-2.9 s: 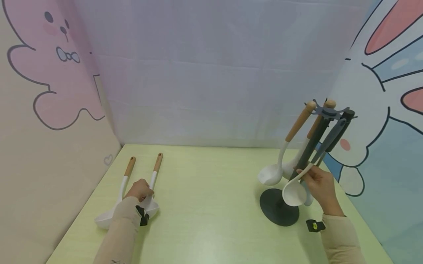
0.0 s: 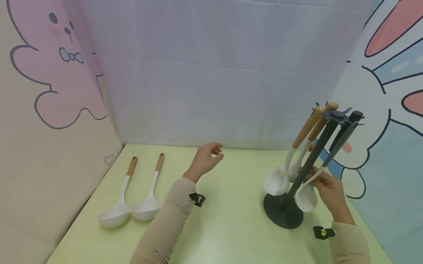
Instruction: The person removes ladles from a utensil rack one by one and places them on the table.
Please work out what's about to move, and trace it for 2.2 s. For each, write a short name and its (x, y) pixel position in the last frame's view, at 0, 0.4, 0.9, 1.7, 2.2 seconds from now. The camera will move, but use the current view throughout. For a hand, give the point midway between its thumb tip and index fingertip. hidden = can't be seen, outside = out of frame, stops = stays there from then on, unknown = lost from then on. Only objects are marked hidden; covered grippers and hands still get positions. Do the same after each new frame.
left hand: (222, 150) (247, 153) (272, 160) (288, 168) (289, 173)

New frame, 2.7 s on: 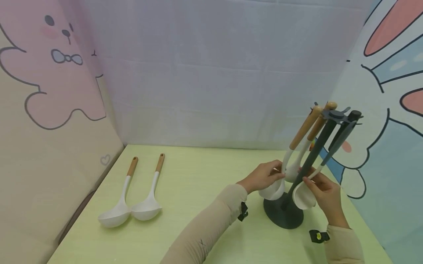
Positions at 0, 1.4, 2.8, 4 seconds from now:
white slotted ladle with wooden handle: (288, 154) (278, 148) (226, 138) (197, 158)
left hand: (285, 173) (272, 166) (226, 153) (196, 169)

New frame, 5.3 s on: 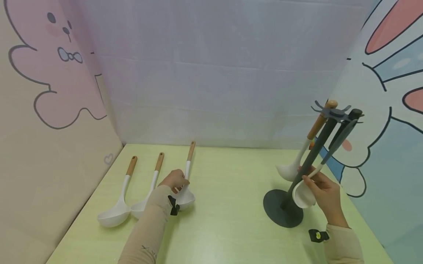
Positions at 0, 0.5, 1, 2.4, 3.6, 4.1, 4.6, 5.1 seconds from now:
white slotted ladle with wooden handle: (187, 175) (185, 178) (183, 180) (182, 181) stops
left hand: (186, 184) (183, 188) (181, 190) (180, 190) (181, 190) (181, 190) (185, 172) (211, 156)

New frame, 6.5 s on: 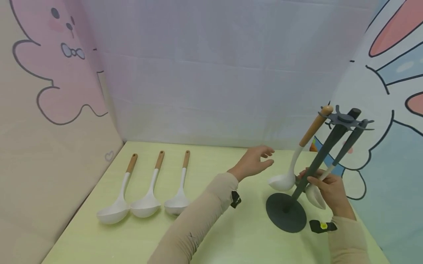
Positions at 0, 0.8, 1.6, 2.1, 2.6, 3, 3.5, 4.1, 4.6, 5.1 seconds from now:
white ladle with wooden handle: (298, 150) (299, 150) (297, 150) (294, 149) (292, 145) (287, 141) (276, 135) (249, 133) (234, 144) (223, 156)
left hand: (273, 156) (293, 155) (294, 160) (290, 158) (287, 154) (282, 150) (272, 144) (248, 141) (233, 149) (223, 160)

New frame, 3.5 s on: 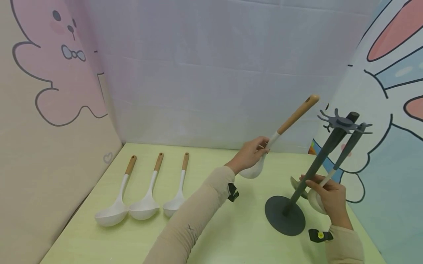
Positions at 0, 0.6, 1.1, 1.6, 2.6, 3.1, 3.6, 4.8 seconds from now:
white ladle with wooden handle: (274, 137) (247, 136) (232, 146) (221, 158) (213, 173) (211, 182) (210, 185) (207, 187)
left hand: (269, 147) (246, 143) (231, 151) (221, 162) (213, 177) (211, 184) (210, 188) (208, 190)
right hand: (304, 178) (304, 178) (304, 178) (304, 178) (304, 178) (304, 178) (304, 178) (327, 170)

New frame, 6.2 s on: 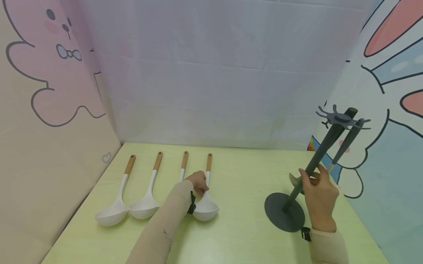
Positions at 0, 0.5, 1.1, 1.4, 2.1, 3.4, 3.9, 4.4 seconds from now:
dark gray utensil rack: (312, 166) (312, 165) (314, 167) (315, 167) (316, 167) (319, 169) stops
left hand: (207, 188) (206, 185) (210, 178) (209, 179) (210, 179) (234, 160) (256, 156) (281, 151)

